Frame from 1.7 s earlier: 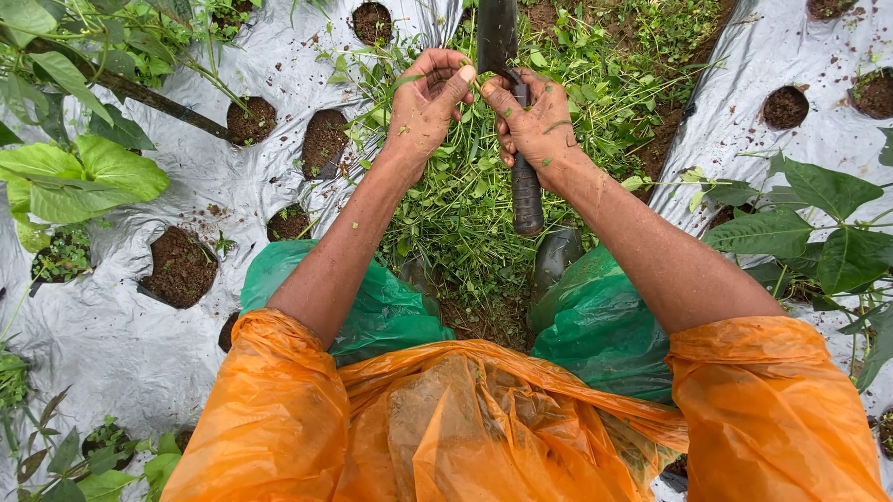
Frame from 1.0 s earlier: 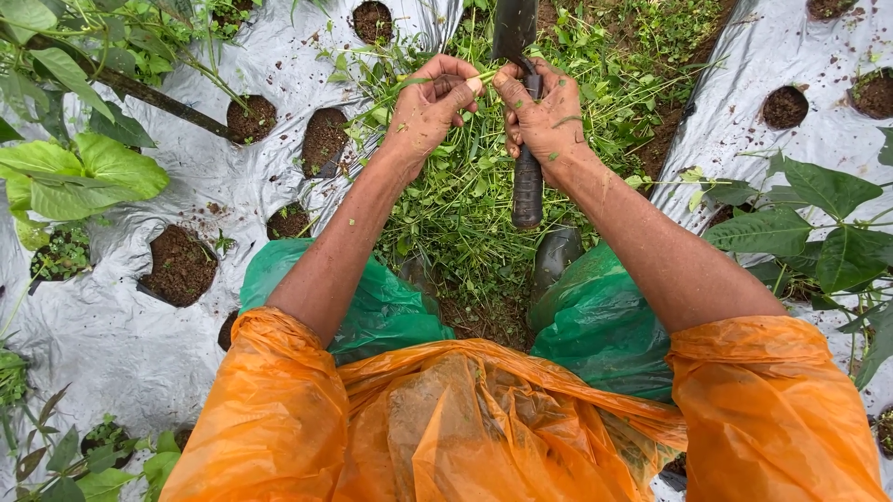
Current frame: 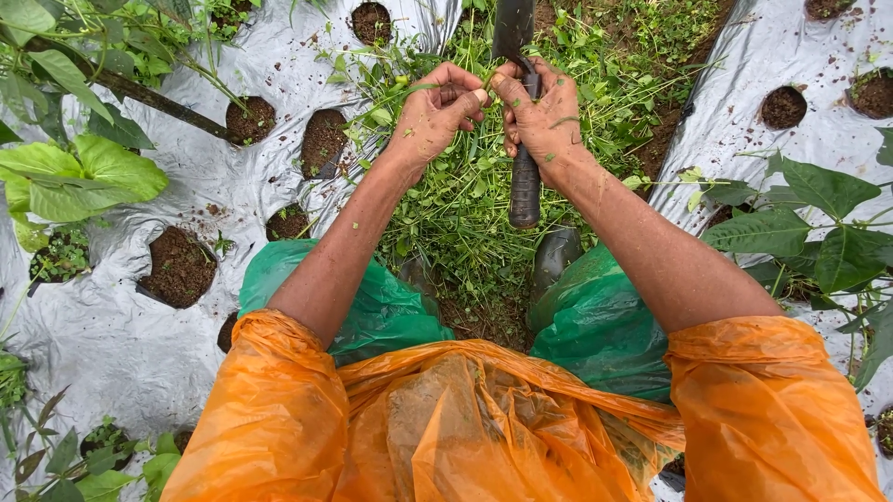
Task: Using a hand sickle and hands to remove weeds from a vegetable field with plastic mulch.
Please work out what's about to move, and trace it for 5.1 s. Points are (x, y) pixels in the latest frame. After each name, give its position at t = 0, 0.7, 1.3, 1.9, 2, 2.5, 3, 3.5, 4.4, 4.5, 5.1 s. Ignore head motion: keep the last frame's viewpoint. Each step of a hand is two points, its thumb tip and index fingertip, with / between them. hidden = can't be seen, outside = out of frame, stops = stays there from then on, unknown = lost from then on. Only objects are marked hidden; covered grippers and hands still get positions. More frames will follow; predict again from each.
black-handled weeding blade: (527, 75) (528, 74) (524, 78) (526, 76) (526, 76) (516, 84) (507, 83) stops
small green weed stem: (488, 84) (486, 87) (487, 85) (490, 83) (490, 85) (476, 89) (473, 86) stops
left hand: (484, 96)/(479, 92) (482, 98)/(480, 95) (484, 89)/(481, 93) (486, 92)/(480, 95) (486, 93)/(480, 96) (477, 96)/(472, 89) (463, 86)/(465, 83) (462, 86)/(461, 79) (464, 85)/(460, 83) stops
right hand: (493, 78)/(499, 79) (492, 77)/(504, 80) (488, 83)/(499, 85) (495, 79)/(506, 80) (495, 80)/(505, 79) (488, 86)/(498, 84) (481, 90)/(492, 90) (479, 89)/(490, 88) stops

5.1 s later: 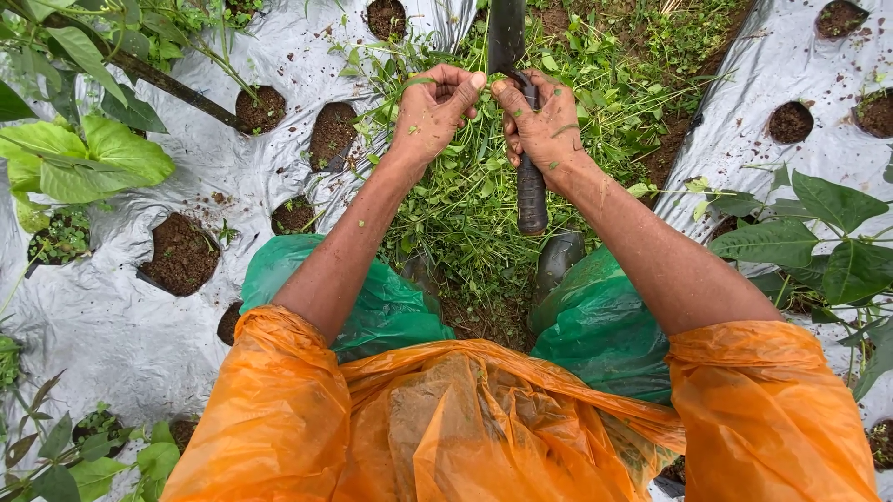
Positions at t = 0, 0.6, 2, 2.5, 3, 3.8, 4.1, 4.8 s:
black-handled weeding blade: (522, 82) (531, 78) (519, 84) (520, 83) (520, 85) (611, 73) (634, 105) (677, 125)
small green weed stem: (488, 79) (506, 103) (500, 92) (500, 91) (501, 95) hidden hidden hidden
bunch of cut weeds: (466, 192) (466, 192) (466, 192) (466, 192) (466, 192) (466, 192) (466, 192) (493, 186)
left hand: (483, 78)/(477, 87) (505, 106)/(495, 102) (499, 105)/(486, 101) (500, 106)/(487, 103) (493, 112)/(491, 108) (487, 140)/(474, 101) (476, 219)/(454, 142) (512, 171)/(489, 147)
right hand: (494, 85)/(504, 92) (510, 75)/(515, 79) (502, 89)/(507, 101) (503, 90)/(510, 105) (504, 95)/(511, 99) (602, 76)/(623, 63) (624, 102)/(643, 91) (663, 128)/(680, 116)

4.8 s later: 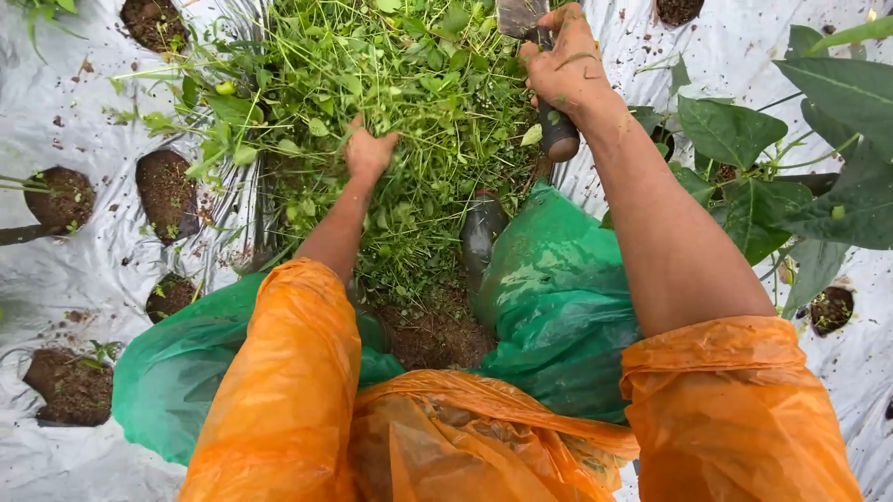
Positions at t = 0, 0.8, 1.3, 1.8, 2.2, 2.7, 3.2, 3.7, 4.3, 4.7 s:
black-handled weeding blade: (540, 39) (546, 25) outside (505, 15) (427, 55) (422, 86) (418, 93) (428, 98) (449, 72) (348, 10)
bunch of cut weeds: (384, 156) (398, 171) (462, 36) (352, 22) stops
left hand: (391, 138)/(357, 117) (408, 233)/(407, 184) outside (240, 191)/(220, 150) (186, 211)/(169, 187) (205, 188)/(192, 164) (207, 190)/(192, 163) (213, 182)/(198, 158) (178, 116)/(67, 60) (251, 151)/(270, 123)
right hand: (526, 47)/(540, 27) (539, 28)/(556, 10) (523, 0)/outside (503, 25)/outside (432, 68)/(423, 43) (430, 98)/(418, 71) (430, 105)/(415, 82) (440, 105)/(425, 84) (456, 84)/(450, 48) (303, 41)/(334, 12)

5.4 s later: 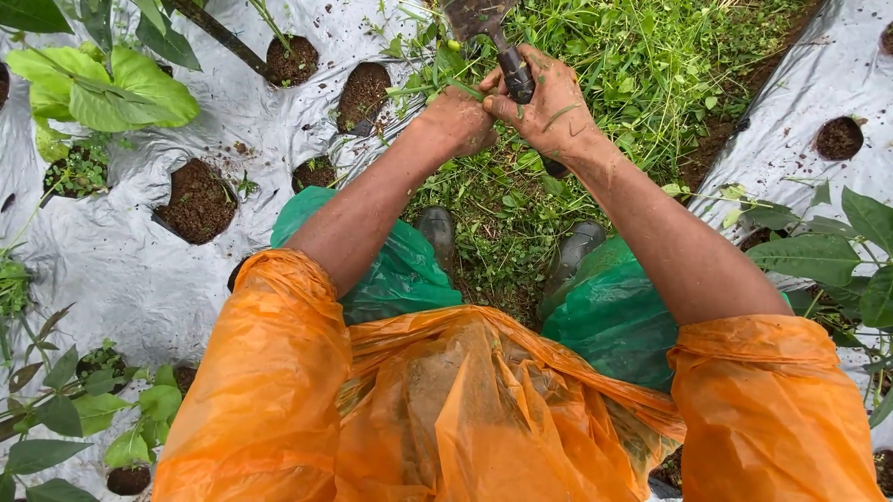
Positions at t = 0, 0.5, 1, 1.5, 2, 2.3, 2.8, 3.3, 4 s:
black-handled weeding blade: (508, 56) (539, 38) (622, 27) (608, 32) (601, 31) (593, 24) (612, 22) (585, 24) (651, 61)
left hand: (491, 134)/(480, 130) (498, 138)/(503, 110) (513, 19)/(505, 16) (565, 71)/(567, 24) (549, 54)/(546, 56) (535, 53)/(536, 53) (520, 29)/(518, 20) (538, 43)/(533, 35) (517, 85)/(496, 29)
right hand: (483, 98)/(492, 91) (508, 75)/(519, 61) (576, 28)/(598, 22) (561, 35)/(583, 29) (553, 39)/(576, 35) (547, 44)/(566, 34) (563, 32)/(583, 30) (538, 43)/(557, 41) (664, 78)/(703, 84)

